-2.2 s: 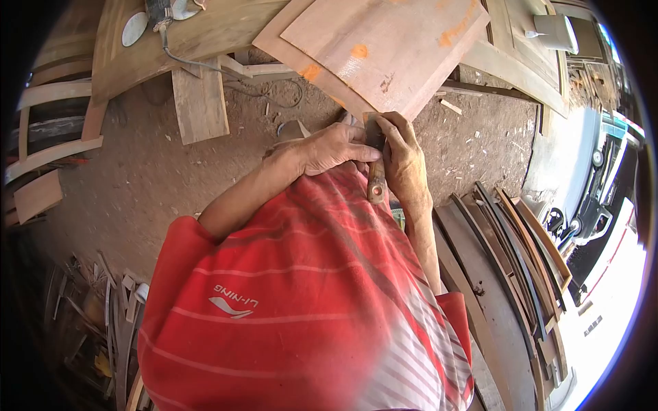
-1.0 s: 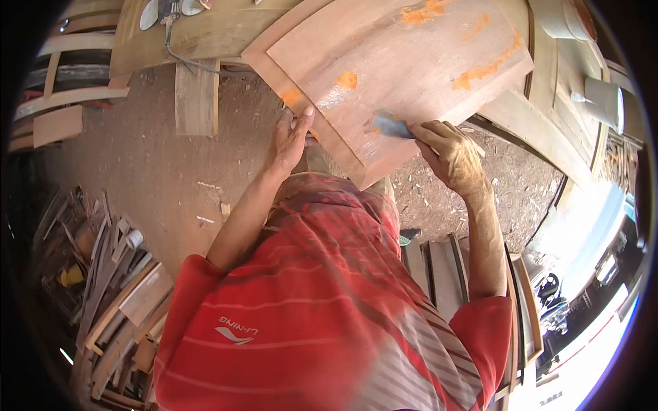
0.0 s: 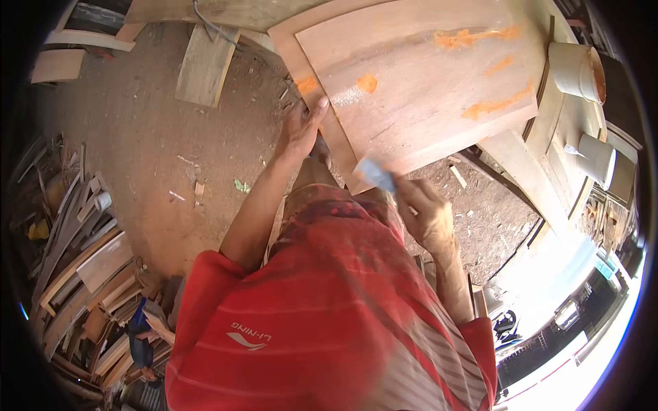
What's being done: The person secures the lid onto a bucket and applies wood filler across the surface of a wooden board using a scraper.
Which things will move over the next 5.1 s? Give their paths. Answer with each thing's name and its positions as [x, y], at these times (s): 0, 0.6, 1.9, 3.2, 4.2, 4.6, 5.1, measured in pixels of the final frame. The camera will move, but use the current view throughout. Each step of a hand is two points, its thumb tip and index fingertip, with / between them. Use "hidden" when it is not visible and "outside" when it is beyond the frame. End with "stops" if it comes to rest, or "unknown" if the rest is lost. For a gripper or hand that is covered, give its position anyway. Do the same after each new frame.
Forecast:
metal scraper with wooden handle: [387, 181] [473, 161] [599, 198] [617, 205] [598, 198] [602, 197] [609, 202]
wooden panel with orange filler patches: [411, 80] [420, 80] [484, 62] stops
left hand: [326, 98]/[321, 96] [344, 118]/[328, 109] [531, 170]/[537, 160] [589, 195]/[592, 188] [599, 183]/[614, 165] [601, 184]/[615, 166] [616, 172]/[619, 172]
right hand: [405, 190]/[401, 171] [465, 183]/[478, 161] [593, 200]/[591, 194] [616, 206]/[614, 201] [599, 198]/[597, 194] [602, 198]/[601, 194] [611, 202]/[606, 198]

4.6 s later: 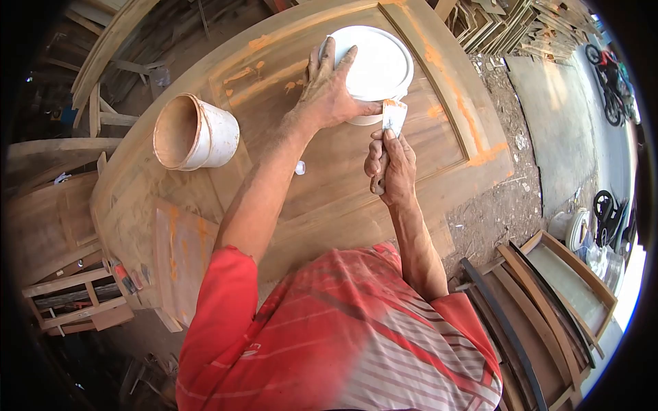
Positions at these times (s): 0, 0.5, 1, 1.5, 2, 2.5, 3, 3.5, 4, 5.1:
metal scraper with wooden handle: [390, 132] [408, 113] [397, 106] [374, 84] [353, 67] [357, 73] [367, 65] [361, 73] [374, 60] [410, 57]
round white bucket lid: [370, 64] [372, 49] [397, 25] [412, 16] [383, 39] [395, 27] [405, 4] outside [322, 206] [344, 223]
left hand: [375, 111]/[355, 48] [352, 61]/[359, 44] [349, 12]/[356, 14] outside [341, 25]/[354, 3] [369, 2]/[366, 1] outside outside [293, 217]/[288, 215] [289, 267]/[278, 257]
right hand: [392, 131]/[375, 137] [408, 104]/[394, 119] [404, 119]/[400, 112] [367, 64]/[370, 63] [363, 66]/[371, 69] [363, 74]/[369, 71] [371, 67]/[382, 66] [368, 68]/[375, 67] [376, 64]/[385, 64] [413, 60]/[420, 64]

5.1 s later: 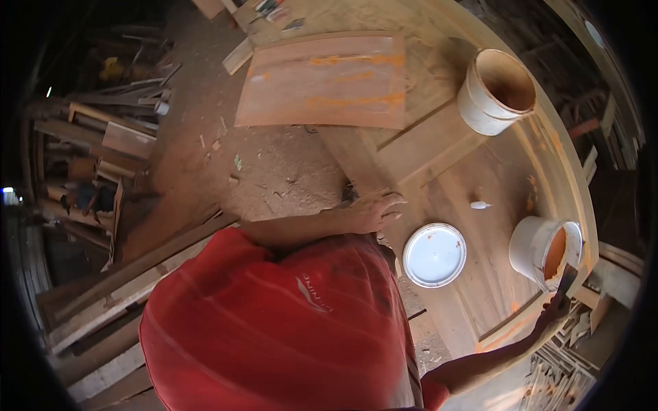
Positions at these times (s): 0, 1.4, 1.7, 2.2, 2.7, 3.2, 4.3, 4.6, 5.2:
metal scraper with wooden handle: [562, 288] [250, 109] [250, 100] [245, 99] [247, 100] [244, 110] [258, 92] [266, 97] [268, 99]
wooden panel with orange filler patches: [327, 82] [320, 86] [319, 87] [318, 86] [318, 87] [323, 89] [320, 95] stops
left hand: [398, 217]/[404, 201] [242, 102]/[254, 107] [238, 100]/[252, 105] [236, 99]/[250, 104] [237, 98]/[250, 105] [240, 101]/[254, 108] stops
right hand: [561, 291]/[557, 295] [248, 113]/[249, 113] [248, 112]/[250, 96] [239, 108]/[247, 100] [241, 110]/[251, 99] [237, 120]/[247, 109] [251, 99]/[263, 91] [261, 103]/[272, 96] [264, 107]/[274, 97]

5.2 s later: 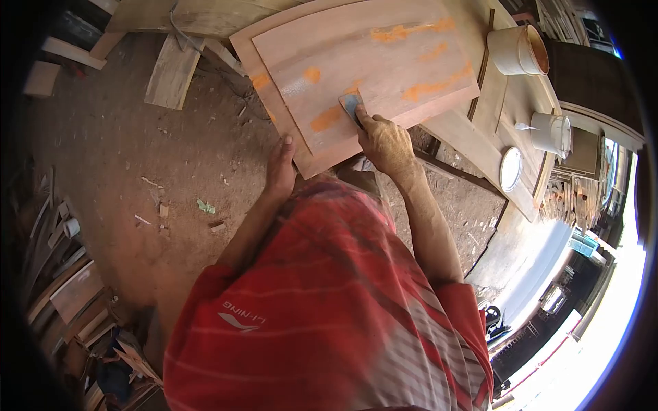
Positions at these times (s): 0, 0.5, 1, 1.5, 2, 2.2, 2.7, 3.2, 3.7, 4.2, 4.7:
metal scraper with wooden handle: [356, 113] [366, 104] [435, 142] [516, 157] [449, 88] [425, 79] [461, 92] [569, 159] [573, 155] [568, 155] [573, 147]
wooden panel with orange filler patches: [358, 74] [358, 75] [358, 75] [376, 60] stops
left hand: [288, 133]/[300, 126] [289, 135]/[300, 130] [287, 134]/[297, 131] [362, 117]/[350, 94] [434, 162]/[427, 147] [423, 162]/[417, 148] [425, 152]/[416, 145] [498, 154]/[491, 145] [515, 167]/[507, 157] [502, 157]/[495, 147] [513, 152]/[506, 142]
right hand: [365, 128]/[362, 106] [374, 119]/[370, 97] [432, 148]/[436, 131] [514, 161]/[515, 151] [460, 103]/[456, 87] [434, 93]/[433, 75] [467, 106]/[465, 92] [566, 161]/[569, 158] [575, 161]/[573, 159] [571, 157]/[571, 161] [573, 152]/[572, 150]

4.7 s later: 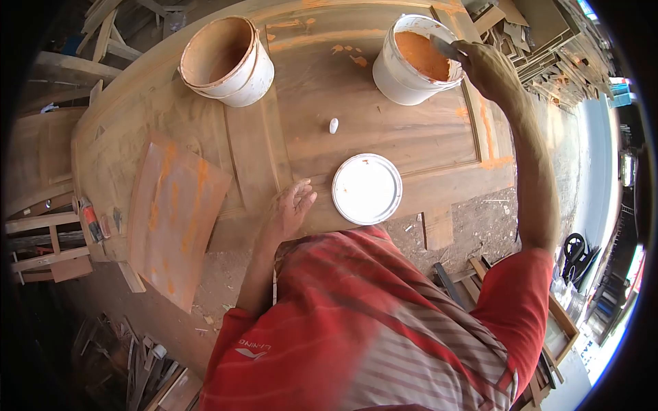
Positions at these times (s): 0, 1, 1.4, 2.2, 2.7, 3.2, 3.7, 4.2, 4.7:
metal scraper with wooden handle: [450, 51] [448, 76] [450, 125] [415, 156] stops
round white bucket lid: [367, 189] [367, 189] [367, 189] [363, 189] [436, 32] [425, 46] [431, 40] [432, 43] [423, 48]
left hand: [312, 196]/[306, 183] [323, 180]/[314, 167] [325, 169]/[314, 153] [339, 178]/[331, 174] [310, 162]/[301, 141] [276, 189]/[266, 176] [262, 202]/[251, 191] [238, 238]/[229, 227] [150, 284]/[144, 284]
right hand: [456, 61]/[457, 58] [458, 85]/[464, 84] [458, 142]/[454, 146] [398, 178]/[400, 180] [454, 66]/[456, 59] [441, 41]/[445, 22] [395, 34]/[406, 11] [411, 20]/[428, 4] [188, 157]/[192, 136]

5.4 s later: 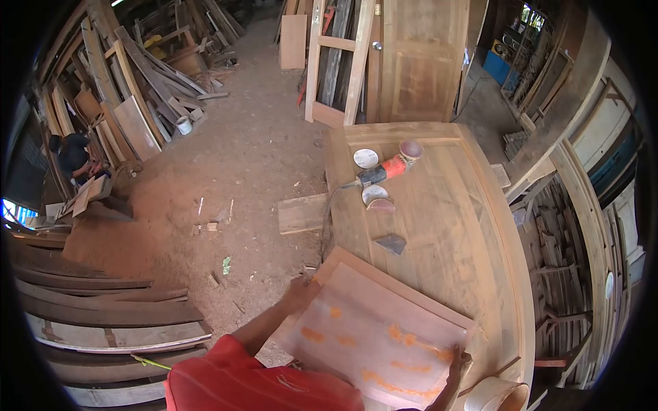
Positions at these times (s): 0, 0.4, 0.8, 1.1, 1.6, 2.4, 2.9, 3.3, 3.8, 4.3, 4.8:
wooden panel with orange filler patches: [378, 331] [394, 313] [426, 277] [412, 285] [384, 336] [364, 357] [366, 360] [381, 357] [399, 370] [391, 368] [391, 368]
left hand: [320, 283]/[316, 282] [329, 269]/[322, 265] [334, 244]/[329, 232] [329, 259]/[324, 245] [283, 287]/[297, 270] [258, 340]/[276, 348] [269, 355]/[279, 355] [290, 379]/[297, 379] outside [313, 394]/[313, 391] [305, 342]/[303, 341]
right hand: [456, 346]/[456, 358] [484, 341]/[481, 345] [517, 327]/[520, 320] [512, 339]/[515, 330] [474, 402]/[478, 380] outside/[399, 406] outside outside/[412, 408] outside outside outside

